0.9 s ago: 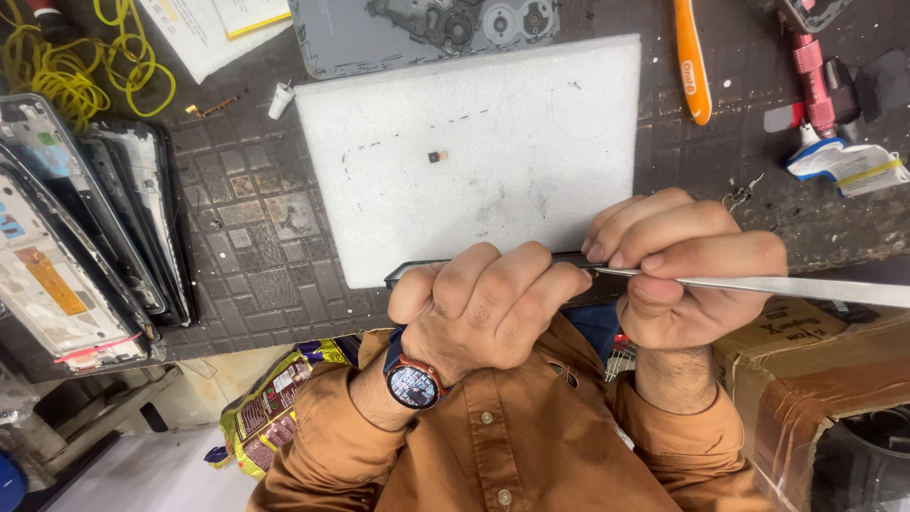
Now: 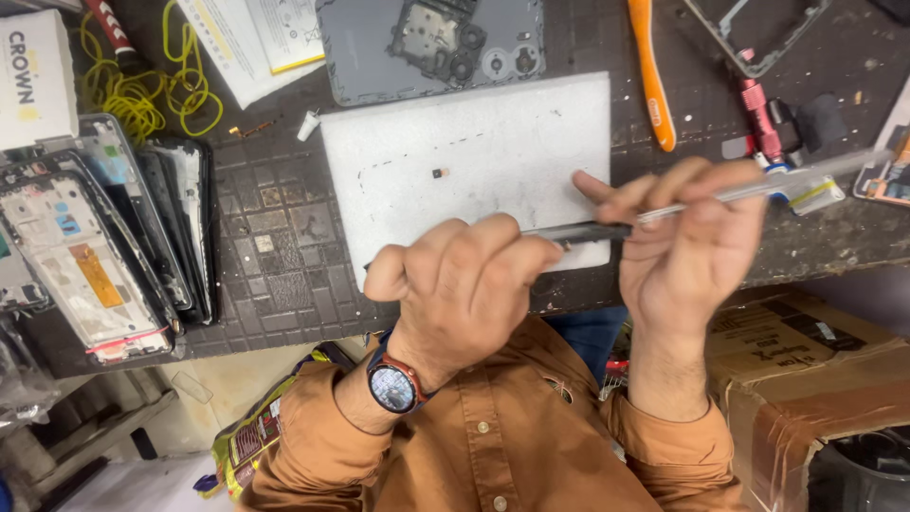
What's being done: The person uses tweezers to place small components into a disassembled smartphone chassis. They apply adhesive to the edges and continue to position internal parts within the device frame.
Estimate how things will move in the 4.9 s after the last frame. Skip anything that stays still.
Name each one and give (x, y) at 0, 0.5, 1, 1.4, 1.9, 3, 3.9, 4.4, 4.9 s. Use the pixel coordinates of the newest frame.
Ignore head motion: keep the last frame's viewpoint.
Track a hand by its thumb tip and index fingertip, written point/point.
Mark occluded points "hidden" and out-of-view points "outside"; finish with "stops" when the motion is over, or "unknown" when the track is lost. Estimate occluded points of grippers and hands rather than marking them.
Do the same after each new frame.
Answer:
metal tweezers: (754, 189) (733, 156) (744, 174) (739, 173) (753, 179) (607, 256) (610, 231) (592, 269) (595, 292)
black smartphone chassis: (529, 242) (547, 222) (547, 212) (544, 212) (539, 215) (515, 225) (524, 237) (520, 244) (491, 256)
left hand: (524, 241)/(543, 243) (528, 219)/(524, 213) (533, 211)/(533, 205) (534, 210)/(528, 202) (541, 214)/(513, 208) (531, 229)/(509, 224) (516, 227)/(509, 222) (525, 249)/(507, 247) (494, 272)/(465, 257)
right hand: (703, 200)/(682, 186) (671, 170)/(651, 181) (671, 180)/(659, 180) (675, 179)/(663, 176) (689, 185)/(678, 183) (533, 226)/(564, 203) (544, 214)/(563, 207) (543, 240)/(557, 214) (541, 253)/(555, 229)

